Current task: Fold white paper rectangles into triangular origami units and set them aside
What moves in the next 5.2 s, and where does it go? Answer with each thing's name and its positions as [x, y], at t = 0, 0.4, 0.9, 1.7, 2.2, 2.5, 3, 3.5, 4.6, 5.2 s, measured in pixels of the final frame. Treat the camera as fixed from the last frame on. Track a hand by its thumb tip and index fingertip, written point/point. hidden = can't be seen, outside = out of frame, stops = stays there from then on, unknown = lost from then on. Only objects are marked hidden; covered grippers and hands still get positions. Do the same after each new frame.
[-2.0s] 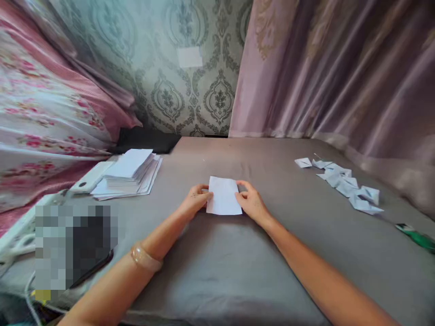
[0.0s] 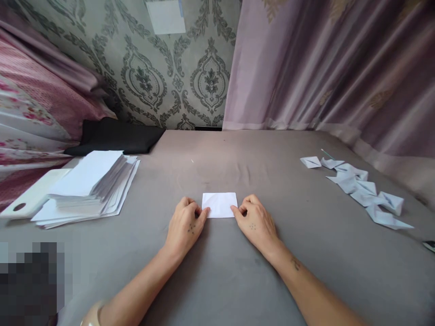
white paper sheet: [220, 205] [219, 204] [219, 204] [219, 206] [215, 212] [221, 216] [220, 214] [221, 207] stops
left hand: [207, 208]/[201, 217] [206, 208]/[201, 218] [208, 221]/[216, 220] [211, 223]/[212, 219] [206, 223]/[212, 222] [206, 219]/[217, 215] [208, 222]/[217, 218] [210, 212]/[211, 215] [208, 210]/[207, 217] [211, 212]/[215, 210]
right hand: [234, 206]/[241, 218] [235, 206]/[241, 216] [230, 215]/[222, 214] [238, 217]/[235, 219] [235, 226]/[223, 218] [238, 234]/[222, 210] [238, 225]/[223, 218] [231, 209]/[231, 214] [228, 206]/[233, 215] [229, 206]/[235, 210]

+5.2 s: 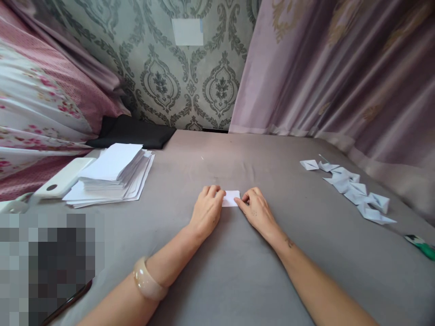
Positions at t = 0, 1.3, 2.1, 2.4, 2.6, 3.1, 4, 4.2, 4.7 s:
white paper sheet: [230, 198] [229, 198] [227, 196] [220, 197] [220, 195] stops
left hand: [222, 201]/[225, 200] [222, 204]/[218, 199] [217, 212]/[223, 210] [216, 212]/[219, 210] [216, 209]/[217, 212] [216, 206]/[216, 208] [216, 203]/[214, 208] [216, 203]/[214, 208] [215, 202]/[223, 205]
right hand: [237, 198]/[242, 202] [236, 205]/[241, 205] [235, 207]/[229, 206] [233, 209]/[229, 206] [232, 204]/[229, 206] [229, 196]/[230, 201] [229, 195]/[232, 199] stops

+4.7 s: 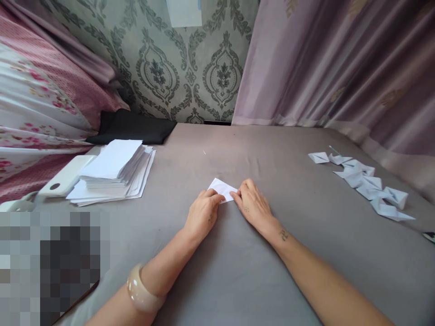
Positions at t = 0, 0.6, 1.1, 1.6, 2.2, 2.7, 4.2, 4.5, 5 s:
left hand: [219, 200]/[227, 202] [219, 201]/[226, 197] [208, 192]/[207, 192] [211, 200]/[210, 178] [207, 203]/[218, 199] [222, 202]/[223, 203] [221, 194]/[216, 197] stops
right hand: [233, 193]/[237, 194] [231, 203]/[223, 198] [227, 200]/[223, 197] [225, 195]/[219, 194] [234, 198]/[220, 193] [242, 202]/[225, 200] [240, 203]/[225, 205] stops

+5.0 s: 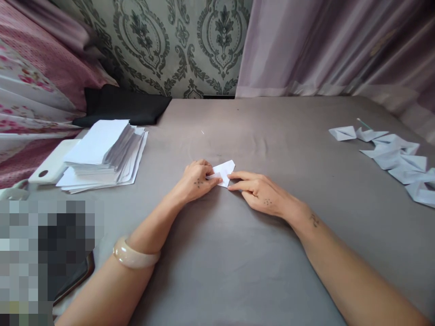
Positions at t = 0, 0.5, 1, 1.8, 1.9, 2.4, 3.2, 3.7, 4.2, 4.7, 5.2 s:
left hand: [219, 179]/[213, 183] [220, 178]/[213, 182] [220, 178]/[212, 182] [215, 175]/[211, 180] [215, 176]/[210, 179] [215, 175]/[209, 179] [213, 174]/[201, 175] [195, 163]/[195, 165] [212, 183]/[224, 178] [212, 186]/[220, 184] [223, 188]/[221, 189]
right hand: [246, 189]/[225, 191] [245, 188]/[226, 192] [246, 191]/[222, 189] [242, 191]/[222, 191] [242, 191]/[222, 191] [244, 191]/[222, 189] [238, 190]/[221, 190] [237, 193]/[223, 192] [219, 205]/[217, 197] [218, 206]/[213, 198] [230, 197]/[223, 187]

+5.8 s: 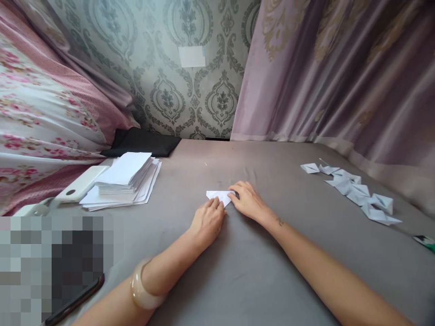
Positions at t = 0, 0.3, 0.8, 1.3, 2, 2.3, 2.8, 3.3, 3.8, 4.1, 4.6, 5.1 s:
left hand: [225, 211]/[225, 208] [227, 219]/[225, 204] [222, 203]/[221, 207] [217, 200]/[217, 187] [219, 201]/[217, 194] [219, 202]/[217, 195] [218, 202]/[216, 194] [218, 201]/[218, 191] [219, 201]/[219, 194] [218, 201]/[219, 193] [218, 198]/[215, 193] [215, 196]/[215, 198]
right hand: [230, 193]/[227, 191] [226, 194]/[223, 189] [226, 195]/[223, 191] [226, 196]/[224, 192] [227, 196]/[222, 192] [228, 197]/[224, 195] [228, 197]/[223, 194] [227, 197]/[222, 194] [228, 197]/[223, 194] [228, 197]/[221, 191] [221, 197]/[221, 195] [228, 196]/[225, 197]

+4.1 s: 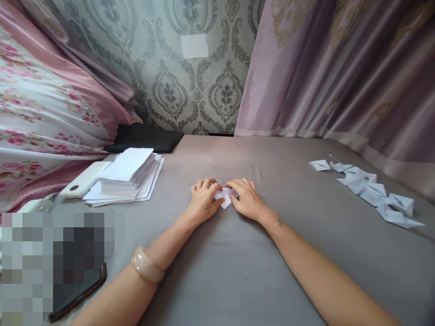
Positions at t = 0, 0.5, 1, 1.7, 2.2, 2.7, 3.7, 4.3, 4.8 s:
white paper sheet: [225, 197] [224, 196] [224, 197] [224, 196] [225, 197] [225, 197] [230, 187] [227, 186] [231, 199]
left hand: [222, 199]/[223, 191] [221, 196]/[218, 191] [218, 193]/[218, 196] [208, 195]/[219, 198] [207, 206]/[215, 203] [218, 192]/[215, 190] [222, 206]/[232, 190] [226, 187]/[224, 187] [226, 193]/[224, 195]
right hand: [232, 195]/[225, 188] [225, 195]/[225, 193] [232, 194]/[229, 195] [239, 198]/[228, 199] [243, 201]/[240, 204] [226, 192]/[235, 189] [235, 190]/[239, 185] [243, 176]/[238, 179] [238, 197]/[237, 199]

